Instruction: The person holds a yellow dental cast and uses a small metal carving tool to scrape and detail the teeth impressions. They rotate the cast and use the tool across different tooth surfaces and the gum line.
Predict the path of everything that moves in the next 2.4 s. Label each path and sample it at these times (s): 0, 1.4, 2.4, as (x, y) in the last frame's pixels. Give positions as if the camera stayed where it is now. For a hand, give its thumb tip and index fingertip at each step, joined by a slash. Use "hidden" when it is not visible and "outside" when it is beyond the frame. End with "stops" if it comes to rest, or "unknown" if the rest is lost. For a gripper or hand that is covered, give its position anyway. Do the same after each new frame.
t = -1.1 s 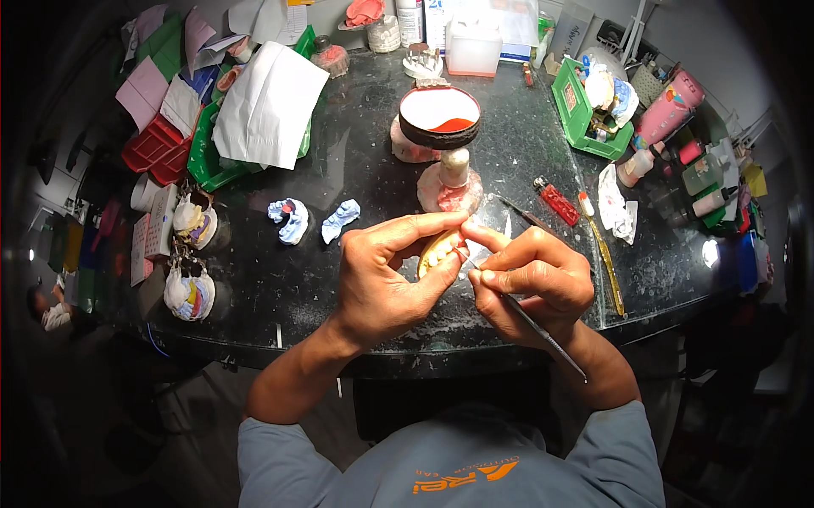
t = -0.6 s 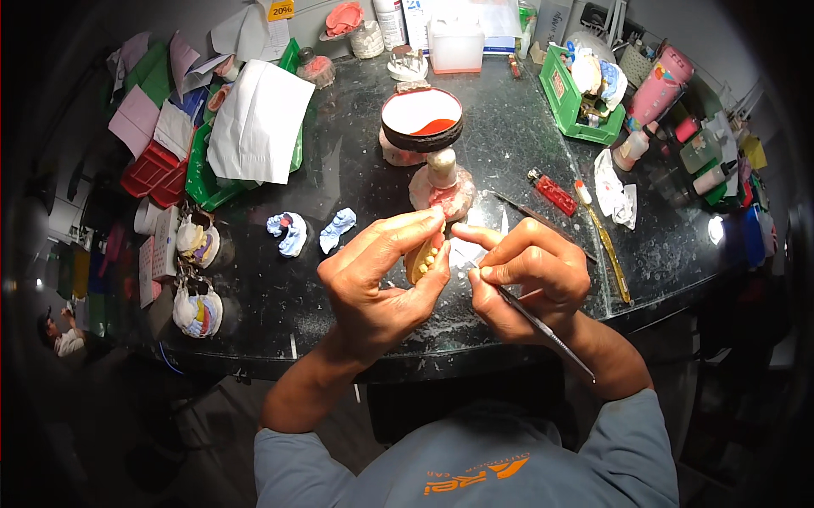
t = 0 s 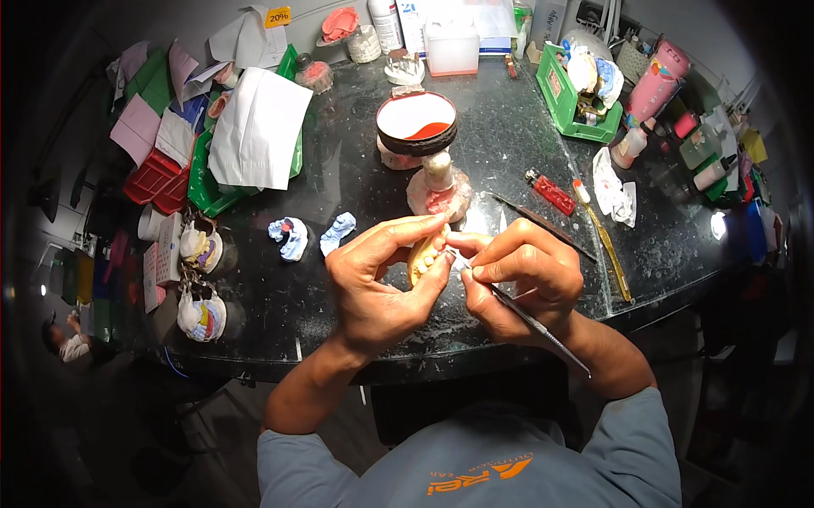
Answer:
yellow dental cast: (426, 254) (442, 242) (404, 212)
metal carving tool: (521, 312) (532, 305) (486, 252)
left hand: (444, 258)/(440, 219) (457, 269)/(454, 212) (424, 235)/(396, 231)
right hand: (470, 276)/(481, 274) (482, 270)/(494, 275) (483, 274)/(502, 282)

